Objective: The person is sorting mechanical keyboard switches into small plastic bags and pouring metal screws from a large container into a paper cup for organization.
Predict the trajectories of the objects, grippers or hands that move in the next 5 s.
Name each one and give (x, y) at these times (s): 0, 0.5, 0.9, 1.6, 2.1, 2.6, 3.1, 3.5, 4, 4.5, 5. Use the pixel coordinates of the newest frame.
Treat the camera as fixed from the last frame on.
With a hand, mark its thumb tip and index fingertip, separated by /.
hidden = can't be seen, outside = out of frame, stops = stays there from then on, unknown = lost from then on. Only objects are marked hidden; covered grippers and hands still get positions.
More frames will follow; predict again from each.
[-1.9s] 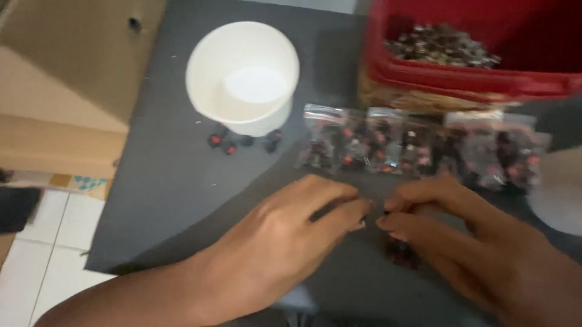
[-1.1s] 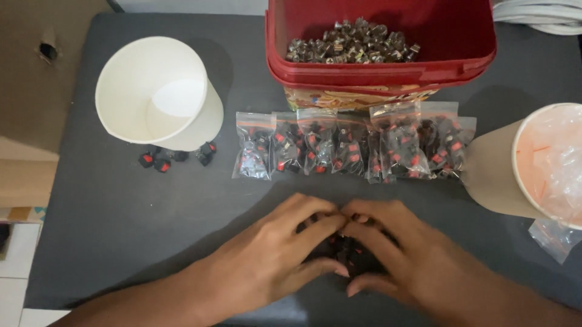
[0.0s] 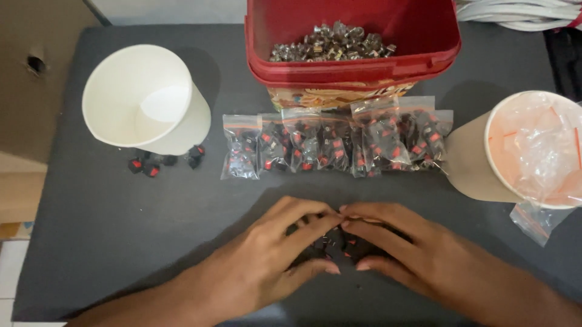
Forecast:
small clear zip bag: hidden hidden hidden outside (353, 236) (339, 255) (318, 231) (333, 237) (343, 227) (333, 254) (343, 237)
bunch of black and red switches: (335, 245) hidden hidden hidden (321, 268) stops
left hand: (336, 267)/(344, 222) (424, 256)/(433, 206) (559, 203)/(566, 168) outside (286, 219)/(270, 242) (359, 284)/(354, 247) (327, 266)/(301, 245) (341, 267)/(341, 209) (332, 285)/(332, 215) (334, 267)/(324, 266) (327, 278)/(318, 246)
right hand: (363, 271)/(339, 223) (435, 300)/(422, 266) outside outside (394, 222)/(375, 212) (358, 227)/(372, 191) (348, 228)/(351, 246) (342, 243)/(379, 263) (340, 240)/(382, 261) (338, 283)/(349, 284) (351, 236)/(386, 261)

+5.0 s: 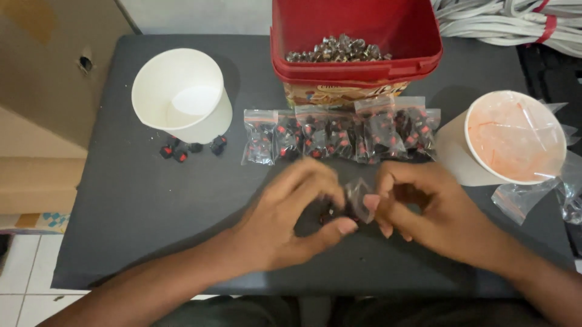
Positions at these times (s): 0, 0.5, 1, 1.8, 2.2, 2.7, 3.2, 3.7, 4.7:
small clear zip bag: (357, 201) (347, 209) (346, 206) (344, 207) (346, 205) (346, 206) (346, 205) stops
left hand: (349, 222)/(339, 204) (359, 237)/(358, 186) (360, 226)/(352, 190) (360, 229)/(353, 187) (358, 226)/(352, 187) (355, 228)/(351, 187) (357, 230)/(351, 187) (357, 229)/(347, 186) (353, 230)/(347, 182)
right hand: (365, 199)/(394, 219) (359, 207)/(381, 230) (362, 208)/(360, 206) (371, 209)/(356, 184) (370, 199)/(358, 191) (362, 217)/(358, 221) (382, 178)/(378, 161) (377, 189)/(372, 177) (351, 228)/(344, 203)

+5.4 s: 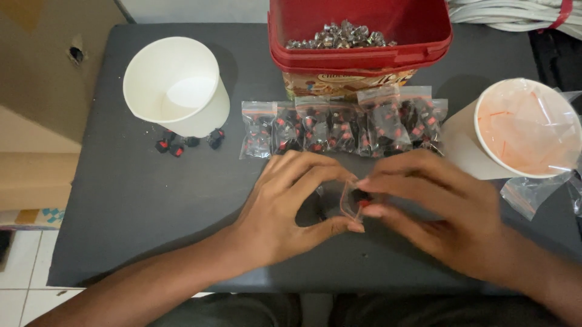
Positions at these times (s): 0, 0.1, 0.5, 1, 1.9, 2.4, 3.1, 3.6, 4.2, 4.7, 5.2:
left hand: (360, 229)/(353, 180) (360, 229)/(351, 178) (353, 224)/(344, 174) (359, 231)/(351, 182) (359, 229)/(348, 181) (359, 231)/(349, 180) (342, 198)/(347, 178) (337, 192)/(348, 172) (338, 185)/(346, 187) (333, 181)/(327, 182) (338, 189)/(329, 192)
right hand: (369, 209)/(363, 188) (369, 211)/(361, 179) (338, 222)/(344, 219) (378, 209)/(377, 187) (360, 187)/(355, 169) (377, 200)/(372, 179) (368, 186)/(355, 168) (357, 204)/(348, 184) (366, 188)/(356, 162) (367, 183)/(356, 171) (374, 191)/(359, 169)

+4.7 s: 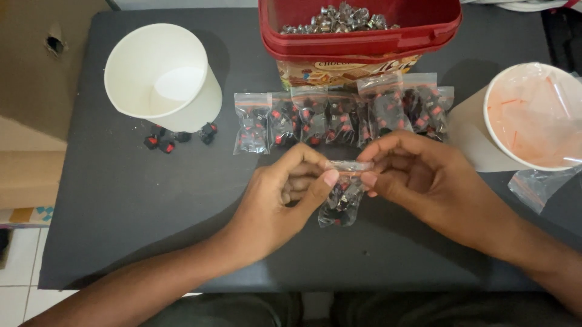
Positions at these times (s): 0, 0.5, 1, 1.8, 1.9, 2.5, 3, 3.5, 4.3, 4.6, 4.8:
bunch of black and red switches: (342, 202) (347, 204) (345, 201) (347, 207) (349, 207) (346, 200) (346, 201) (344, 194) (354, 207) (351, 209) (349, 196)
left hand: (333, 179)/(326, 180) (338, 187)/(329, 189) (334, 185)/(329, 187) (343, 198)/(340, 194) (342, 197)/(342, 193) (335, 187)/(338, 187) (330, 179)/(333, 176) (345, 205)/(333, 167) (343, 195)/(347, 188) (343, 196)/(342, 183) (339, 189)/(328, 191)
right hand: (369, 179)/(357, 167) (377, 188)/(360, 164) (373, 184)/(368, 173) (361, 194)/(362, 184) (358, 199)/(357, 183) (368, 183)/(371, 168) (351, 223)/(336, 177) (355, 205)/(340, 194) (358, 207)/(338, 199) (354, 213)/(334, 203) (356, 210)/(335, 190)

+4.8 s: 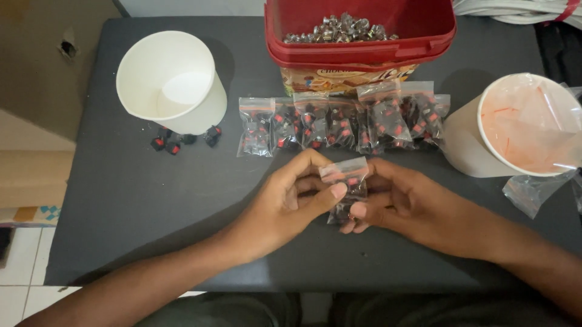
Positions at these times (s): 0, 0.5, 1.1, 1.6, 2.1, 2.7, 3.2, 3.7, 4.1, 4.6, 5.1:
small clear zip bag: (347, 191) (350, 196) (363, 132) (381, 89) (369, 94) (364, 102) (357, 105) stops
bunch of black and red switches: (347, 198) (351, 203) (367, 135) (379, 90) (369, 94) (364, 103) hidden hidden hidden hidden hidden
left hand: (338, 191)/(327, 193) (341, 197)/(319, 174) (357, 158)/(347, 131) (369, 115)/(379, 71) (366, 111)/(360, 86) (359, 116)/(358, 91) (263, 122)/(256, 83) (103, 106)/(98, 106) (188, 136)/(116, 94) (193, 143)/(136, 105) (180, 147)/(148, 119)
right hand: (354, 212)/(334, 192) (357, 212)/(353, 169) (386, 165)/(388, 147) (415, 144)/(397, 105) (399, 124)/(373, 113) (379, 149)/(368, 117) (288, 147)/(270, 117) (175, 131)/(163, 115) (194, 134)/(170, 99) (204, 152)/(185, 122) (200, 150)/(181, 128)

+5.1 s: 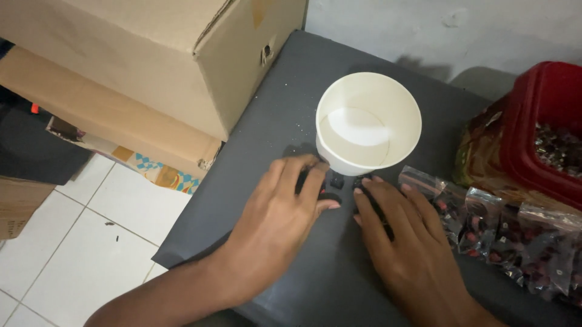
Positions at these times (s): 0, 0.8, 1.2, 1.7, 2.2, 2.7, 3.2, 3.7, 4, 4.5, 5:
pair of black and red switches: (361, 185) (341, 191) (368, 220) (477, 316) outside outside stops
pair of black and red switches: hidden hidden hidden (324, 190) (324, 190) (324, 190) (324, 189) (323, 188) (331, 199) (350, 214) (484, 311)
left hand: (339, 205)/(326, 169) (338, 201)/(331, 199) (334, 226)/(354, 216) (481, 317)/(476, 310) outside outside (365, 222)/(361, 193) (329, 199)/(320, 180) (336, 210)/(323, 188) (293, 222)/(338, 217) outside/(498, 317)
right hand: (359, 218)/(355, 192) (365, 219)/(349, 199) (380, 247)/(370, 219) outside/(505, 325) outside outside (390, 252)/(384, 219) (343, 219)/(327, 195) (345, 193)/(340, 175) (365, 233)/(348, 207) outside/(472, 287)

